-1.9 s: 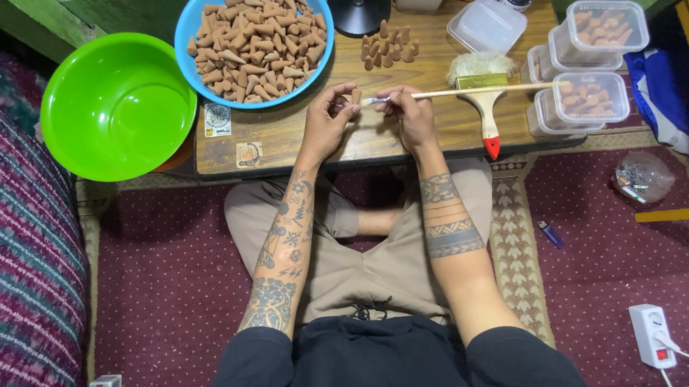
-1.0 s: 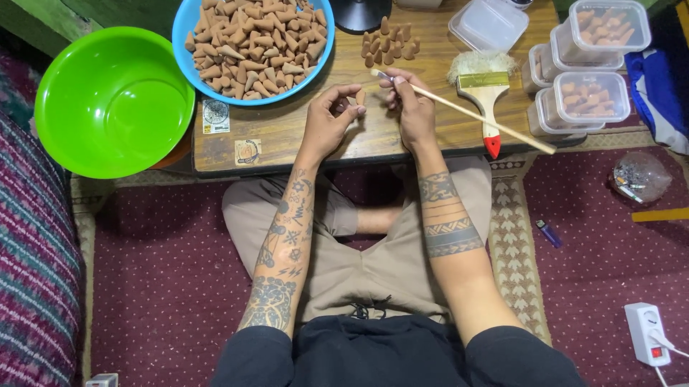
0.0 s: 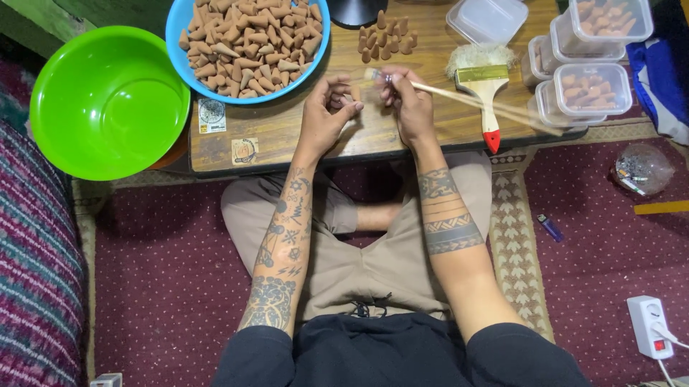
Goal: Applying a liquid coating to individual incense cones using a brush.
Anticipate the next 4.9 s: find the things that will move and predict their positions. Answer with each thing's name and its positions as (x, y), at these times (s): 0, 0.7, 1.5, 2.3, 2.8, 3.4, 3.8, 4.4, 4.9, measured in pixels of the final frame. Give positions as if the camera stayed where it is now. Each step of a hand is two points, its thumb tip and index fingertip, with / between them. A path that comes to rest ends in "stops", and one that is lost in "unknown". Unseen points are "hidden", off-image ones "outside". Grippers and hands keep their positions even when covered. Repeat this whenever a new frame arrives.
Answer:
thin long-handled wooden paintbrush: (463, 99) (438, 126) (421, 142) (404, 93) (405, 96) (443, 158) (370, 139) (287, 82) (375, 167)
brown incense cone: (355, 92) (356, 95) (353, 103) (393, 63) (394, 65) (382, 56) stops
left hand: (361, 104)/(351, 79) (361, 105)/(357, 87) (367, 112)/(348, 98) (368, 106)/(352, 79) (365, 104)/(352, 80) (333, 94)/(327, 86) (270, 103)/(263, 93) (235, 100)/(228, 93) (316, 112)/(325, 105)
right hand: (395, 75)/(383, 73) (389, 72)/(378, 63) (356, 106)/(356, 102) (380, 61)/(393, 60) (387, 57)/(395, 51) (405, 87)/(402, 100) (336, 82)/(337, 77) (264, 45)/(264, 32) (336, 117)/(336, 101)

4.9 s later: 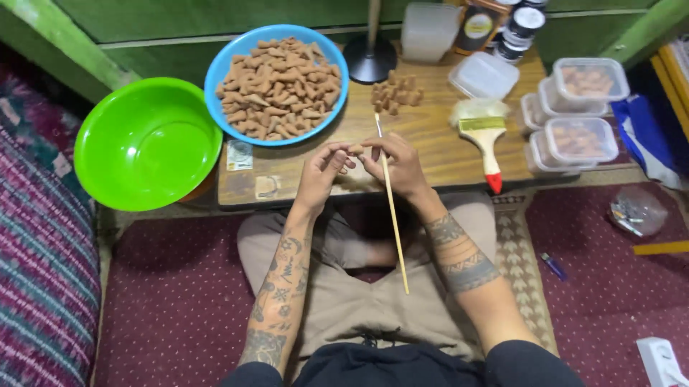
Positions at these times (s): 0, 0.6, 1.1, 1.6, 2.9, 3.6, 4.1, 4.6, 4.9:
thin long-handled wooden paintbrush: (392, 202) (473, 173) (471, 161) (475, 156) (478, 149) (476, 158) (475, 156) (476, 147) (478, 155)
brown incense cone: (355, 149) (379, 135) stops
left hand: (342, 150)/(349, 144) (385, 146)/(378, 123) (385, 155)/(380, 128) stops
right hand: (360, 155)/(361, 142) (426, 128)/(411, 116) (413, 133)/(407, 124) (413, 132)/(406, 128) (412, 135)/(407, 132) (411, 130)/(405, 123) (411, 133)/(404, 126) (411, 133)/(404, 128) (414, 129)/(407, 122)

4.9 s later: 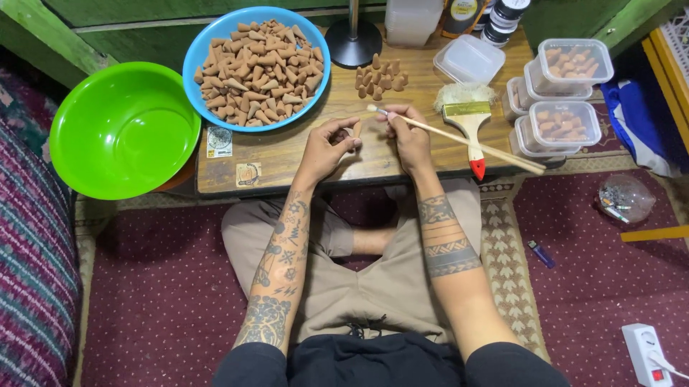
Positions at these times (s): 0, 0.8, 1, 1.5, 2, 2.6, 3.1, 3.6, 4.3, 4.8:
thin long-handled wooden paintbrush: (455, 139) (453, 120) (455, 135) (456, 129) (456, 121) (455, 136) (454, 132) (453, 128) (455, 126) (455, 133)
right hand: (389, 115)/(382, 108) (382, 127)/(377, 122) (389, 119)/(384, 112) (391, 122)/(387, 119) (385, 126)/(381, 122) (388, 118)/(383, 112) (384, 119)/(378, 115) (381, 128)/(378, 122) stops

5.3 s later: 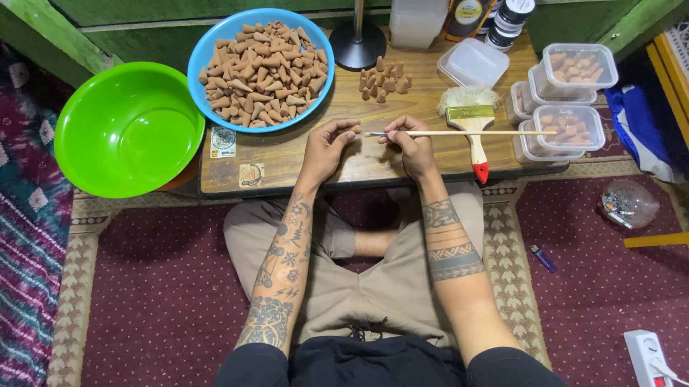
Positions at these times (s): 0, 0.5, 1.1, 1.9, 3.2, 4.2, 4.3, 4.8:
thin long-handled wooden paintbrush: (460, 133) (459, 139) (462, 122) (459, 138) (438, 162) (444, 158) (441, 160) (458, 140)
brown incense cone: (355, 129) (359, 131) (358, 131) (358, 131) (361, 134) (365, 140) (360, 128) (361, 135)
left hand: (357, 132)/(359, 118) (359, 133)/(361, 119) (359, 134)/(360, 121) (358, 136)/(361, 124) (362, 137)/(359, 117) (369, 146)/(367, 123) (362, 138)/(360, 121) (366, 145)/(362, 127)
right hand: (389, 132)/(387, 129) (388, 130)/(383, 126) (386, 137)/(381, 135) (388, 124)/(381, 124) (366, 142)/(366, 128) (370, 132)/(365, 132) (386, 119)/(368, 118) (397, 129)/(383, 125)

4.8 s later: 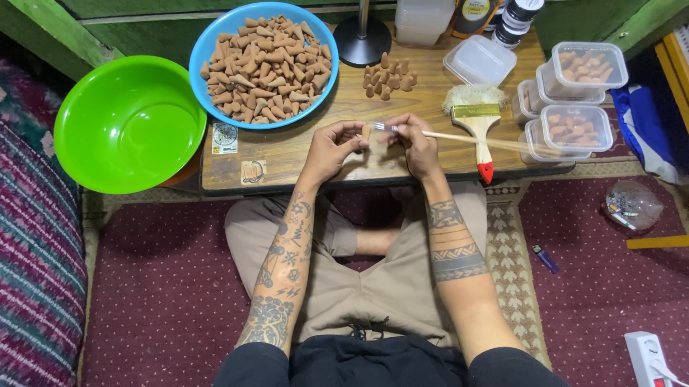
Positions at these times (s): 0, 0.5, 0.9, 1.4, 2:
thin long-handled wooden paintbrush: (463, 139) (446, 163) (442, 175) (434, 180) (494, 137)
brown incense cone: (365, 132) (363, 131) (366, 138) (370, 139) (428, 100)
right hand: (401, 127)/(387, 122) (385, 126)/(382, 115) (370, 145)/(370, 133) (369, 145)/(368, 135) (424, 98)/(430, 98)

